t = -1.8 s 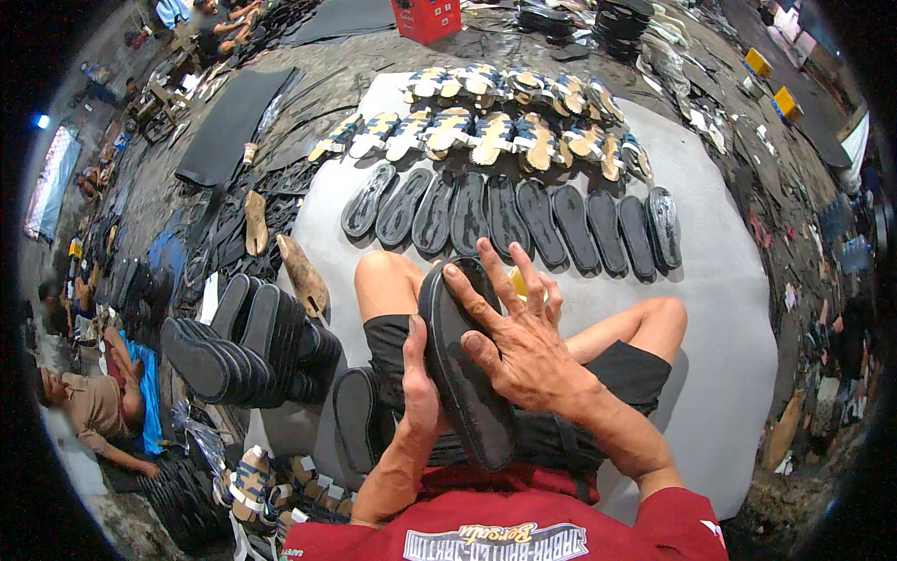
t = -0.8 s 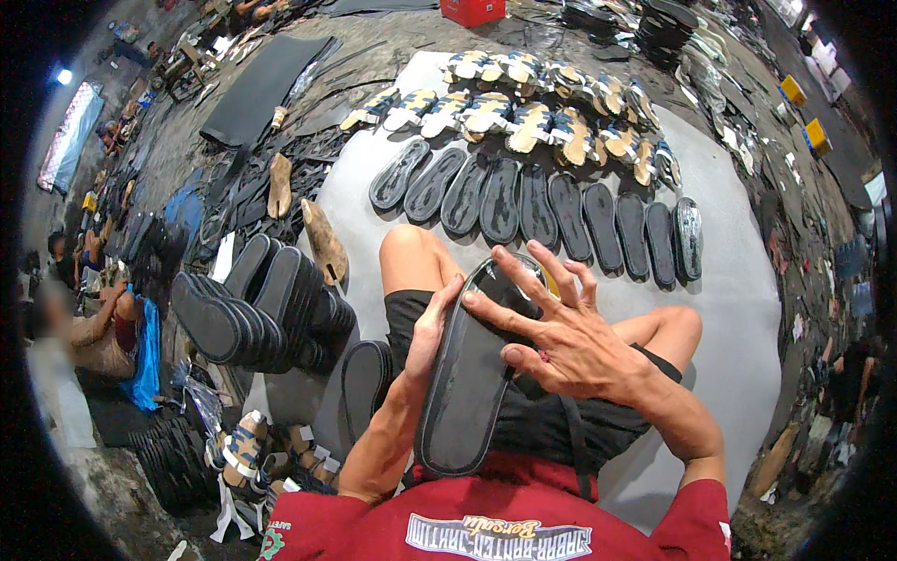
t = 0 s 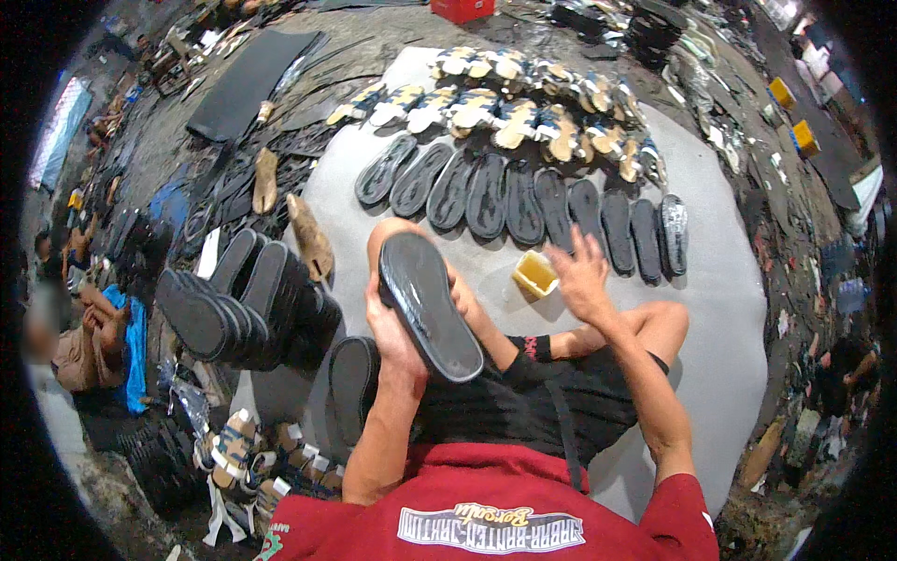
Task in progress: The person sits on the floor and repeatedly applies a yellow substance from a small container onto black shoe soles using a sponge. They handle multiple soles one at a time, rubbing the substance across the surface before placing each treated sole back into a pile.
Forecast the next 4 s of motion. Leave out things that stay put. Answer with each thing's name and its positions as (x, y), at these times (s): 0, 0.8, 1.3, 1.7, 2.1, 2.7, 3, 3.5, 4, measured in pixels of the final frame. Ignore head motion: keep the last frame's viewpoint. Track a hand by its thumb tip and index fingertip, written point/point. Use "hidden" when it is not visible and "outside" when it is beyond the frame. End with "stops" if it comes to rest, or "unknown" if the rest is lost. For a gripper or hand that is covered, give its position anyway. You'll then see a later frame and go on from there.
black shoe sole: (428, 306) (450, 292) (464, 293) (473, 306) (476, 306) (478, 326) (483, 301) (422, 342) (445, 336)
left hand: (379, 274)/(439, 260) (406, 274)/(461, 261) (424, 275)/(460, 259) (430, 286)/(470, 269) (439, 284)/(476, 268) (453, 301)/(482, 287) (434, 301)/(458, 272) (364, 280)/(422, 264) (380, 282)/(438, 264)
right hand: (554, 266)/(550, 246) (600, 252)/(541, 267) (487, 362)/(466, 316) (484, 346)/(464, 295) (468, 385)/(438, 341) (490, 407)/(446, 380) (489, 352)/(507, 239) (532, 294)/(538, 274) (566, 276)/(544, 278)

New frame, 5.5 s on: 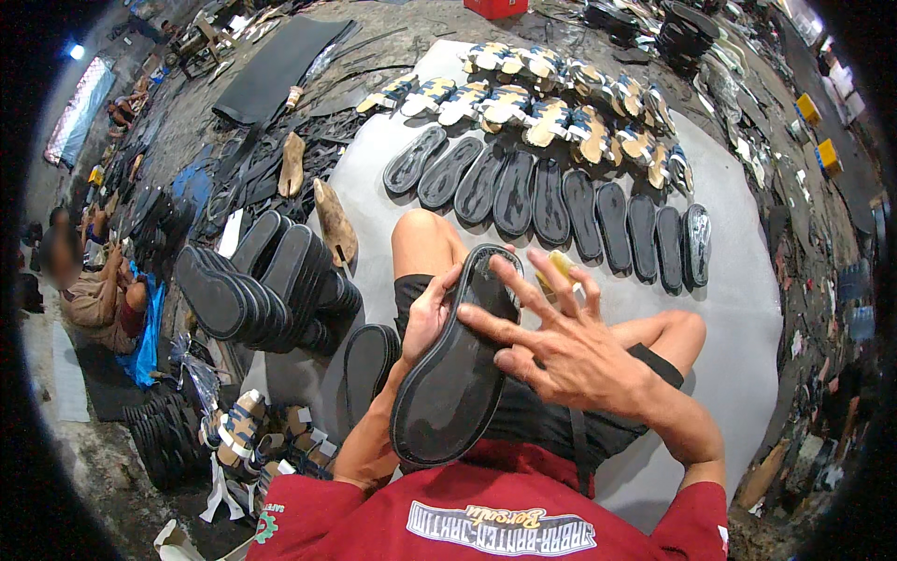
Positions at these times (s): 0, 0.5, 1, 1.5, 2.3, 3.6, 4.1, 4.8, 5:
black shoe sole: (455, 359) (474, 319) (490, 287) (500, 291) (488, 307) (476, 298) (506, 306) (646, 229) (678, 225)
left hand: (454, 266)/(502, 257) (412, 298)/(462, 285) (443, 287)/(492, 276) (449, 289)/(497, 275) (460, 291)/(501, 287) (455, 278)/(491, 275) (456, 289)/(497, 288) (422, 291)/(443, 279) (358, 315)/(365, 300)
right hand: (501, 361)/(468, 320) (564, 281)/(560, 270) (607, 271)/(566, 270) (510, 364)/(496, 315) (502, 346)/(488, 297) (507, 375)/(481, 339) (523, 329)/(510, 282) (622, 276)/(653, 222) (655, 257)/(689, 226)

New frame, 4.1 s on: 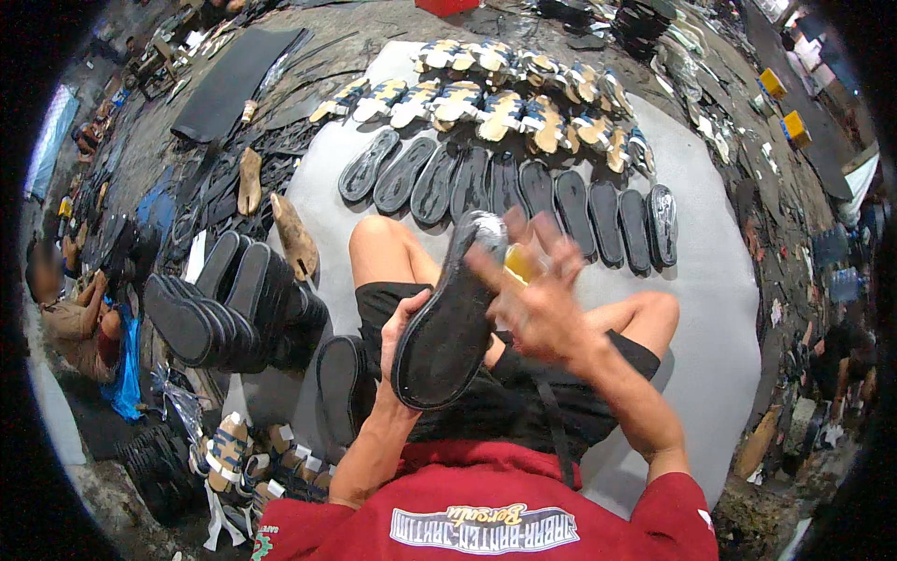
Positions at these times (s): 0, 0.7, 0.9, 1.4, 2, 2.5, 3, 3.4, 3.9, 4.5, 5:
black shoe sole: (451, 311) (598, 216) (638, 209) (641, 227) stops
black shoe sole: (339, 388) (339, 388) (339, 388) (334, 371) (332, 349) (463, 326) (445, 312) (457, 333) (455, 351) (453, 357) (412, 312)
left hand: (416, 292)/(457, 288) (383, 298)/(405, 283) (324, 327)/(330, 311) (351, 397)/(305, 378) (302, 351)/(318, 318) (389, 300)/(446, 273) (419, 317)/(448, 274) (404, 301)/(450, 276) (404, 281)/(462, 269) (412, 280)/(465, 269) (369, 261)/(439, 250)
right hand: (487, 328)/(469, 282) (589, 264)/(616, 208) (623, 242)/(655, 209) (545, 278)/(550, 250) (543, 286)/(539, 279) (501, 295)/(481, 239) (452, 320)/(464, 242) (458, 307)/(450, 245) (468, 321)/(445, 270) (472, 358)/(438, 316) (505, 335)/(480, 290)

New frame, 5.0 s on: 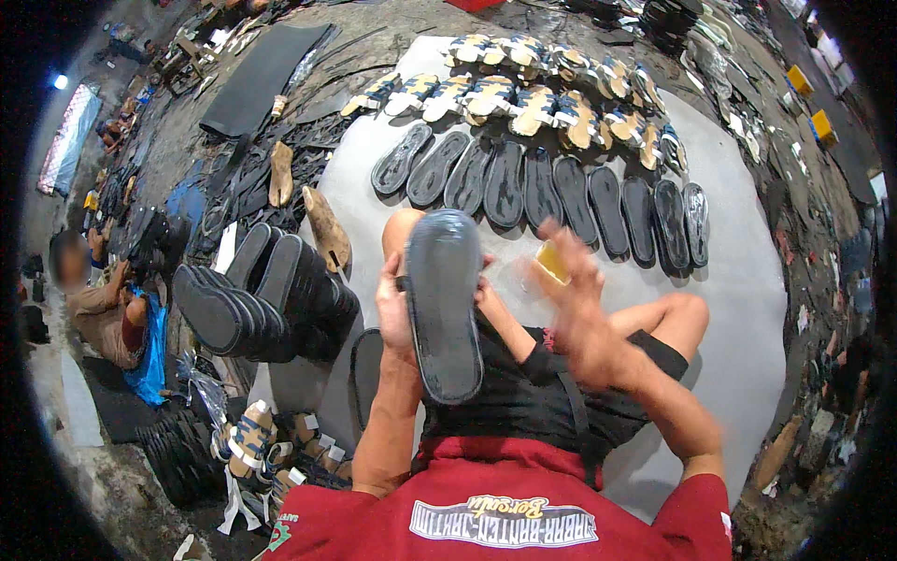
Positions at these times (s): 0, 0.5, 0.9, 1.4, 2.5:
black shoe sole: (444, 307) (419, 302) (460, 283) (474, 282) (485, 314)
left hand: (401, 256)/(471, 246) (376, 278)/(436, 262) (415, 277)/(464, 259) (427, 270)/(466, 246) (449, 303)/(483, 270)
right hand: (536, 332)/(512, 286) (566, 274)/(558, 263) (611, 257)/(557, 264) (495, 369)/(480, 313) (478, 392)/(447, 351)

